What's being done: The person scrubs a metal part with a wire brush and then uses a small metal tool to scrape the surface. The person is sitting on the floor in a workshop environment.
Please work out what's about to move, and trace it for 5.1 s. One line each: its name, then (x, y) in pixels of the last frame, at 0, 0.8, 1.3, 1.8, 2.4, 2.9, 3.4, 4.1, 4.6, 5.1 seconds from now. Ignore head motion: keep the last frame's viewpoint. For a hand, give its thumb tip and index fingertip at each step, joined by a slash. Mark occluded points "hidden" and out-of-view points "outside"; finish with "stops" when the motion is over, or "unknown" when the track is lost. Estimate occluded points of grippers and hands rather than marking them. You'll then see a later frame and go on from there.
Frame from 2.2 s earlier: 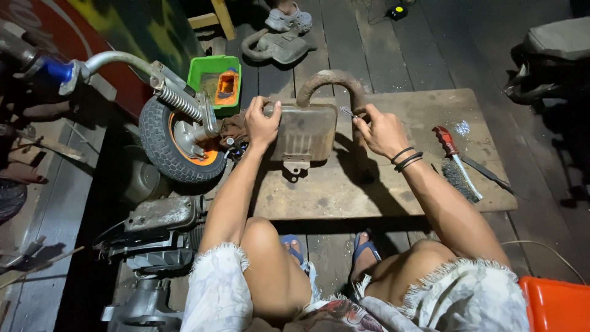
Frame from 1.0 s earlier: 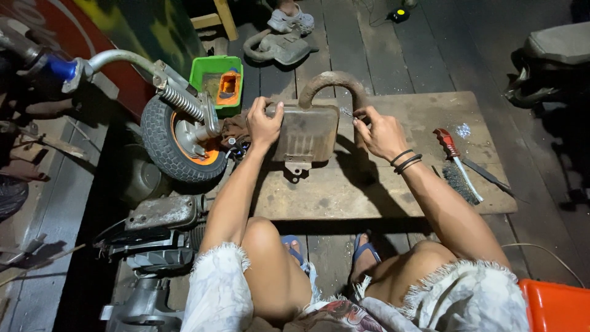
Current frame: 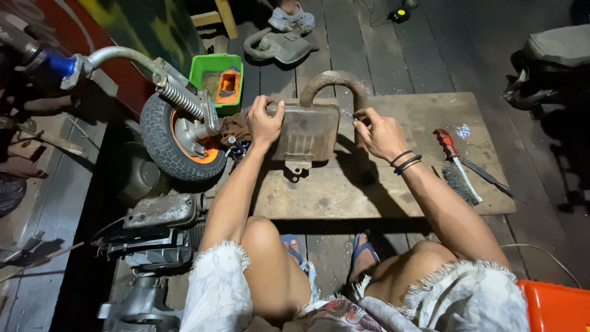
small metal scraping tool: (349, 115) (349, 116) (349, 116) (348, 117) (348, 116) (348, 116) (343, 109) (322, 104) (328, 106) (341, 107)
right hand: (358, 123)/(359, 116) (357, 124)/(358, 116) (358, 125)/(358, 118) (357, 125)/(358, 117) (357, 125)/(357, 118) (357, 125)/(357, 118) (348, 115)/(350, 109) (327, 113)/(334, 111) (335, 116)/(342, 113) (348, 116)/(351, 111)

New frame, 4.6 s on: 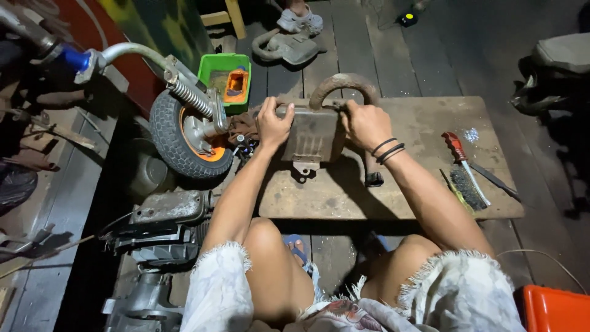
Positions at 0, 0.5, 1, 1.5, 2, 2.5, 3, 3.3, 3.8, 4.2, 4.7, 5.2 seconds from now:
small metal scraping tool: (337, 107) (350, 108) (355, 108) (350, 102) (330, 108) (337, 107) (325, 109) (324, 111) (332, 107) (337, 109) (329, 106) (339, 109)
right hand: (344, 117)/(351, 114) (357, 117)/(360, 112) (362, 114)/(365, 111) (355, 111)/(362, 108) (338, 118)/(343, 114) (348, 113)/(350, 113) (341, 114)/(341, 114) (340, 118)/(339, 119) (344, 114)/(345, 116) (348, 117)/(347, 118) (341, 111)/(342, 113) (363, 109)/(367, 112)

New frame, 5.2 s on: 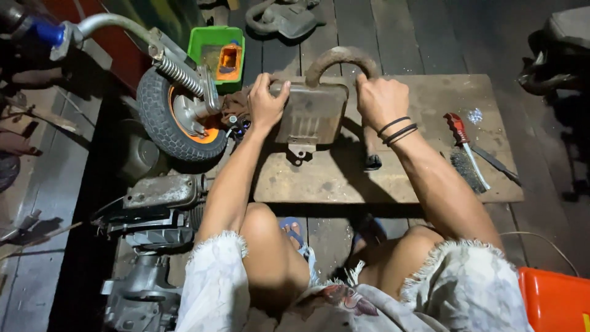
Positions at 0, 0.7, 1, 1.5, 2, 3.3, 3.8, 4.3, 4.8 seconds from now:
small metal scraping tool: (336, 87) (350, 92) (351, 94) (353, 83) (355, 83) (347, 93) (332, 88) (353, 92) (355, 98)
right hand: (362, 87)/(365, 90) (362, 93)/(359, 93) (363, 100)/(360, 96) (361, 90)/(358, 87) (361, 89)/(364, 87) (353, 95)/(363, 95) (337, 92)/(344, 89) (364, 96)/(363, 94) (364, 101)/(364, 99)

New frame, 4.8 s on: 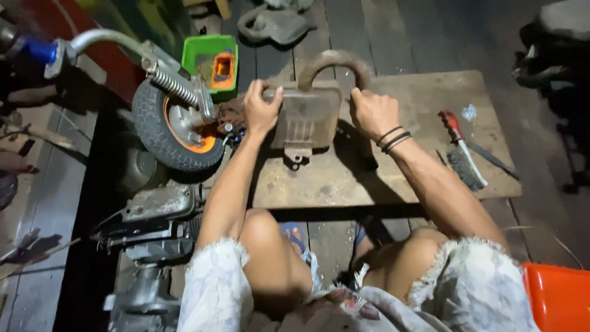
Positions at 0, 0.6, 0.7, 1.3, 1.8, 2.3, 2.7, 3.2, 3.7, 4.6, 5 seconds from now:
small metal scraping tool: (348, 100) (344, 97) (342, 117) (349, 99) (340, 109) (346, 118) (342, 111) (338, 121) (334, 139) (332, 124) (332, 125)
right hand: (358, 102)/(358, 100) (343, 104)/(352, 102) (346, 122)/(354, 116) (354, 104)/(361, 102) (344, 112)/(351, 111) (352, 120)/(359, 115) (348, 113)/(354, 109) (344, 126)/(348, 122) (341, 142)/(345, 136) (337, 127)/(342, 122) (335, 129)/(346, 131)

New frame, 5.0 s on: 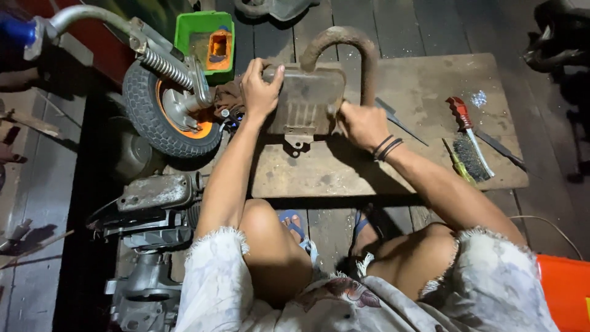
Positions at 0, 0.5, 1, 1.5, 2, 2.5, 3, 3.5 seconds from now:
small metal scraping tool: (333, 110) (323, 122) (319, 142) (320, 106) (316, 127) (320, 103) (316, 127) (320, 98)
right hand: (336, 114)/(347, 116) (330, 127)/(334, 126) (327, 148)/(328, 142) (324, 104)/(335, 111) (326, 126)/(328, 125) (323, 104)/(335, 104) (319, 131)/(327, 125) (323, 99)/(336, 99)

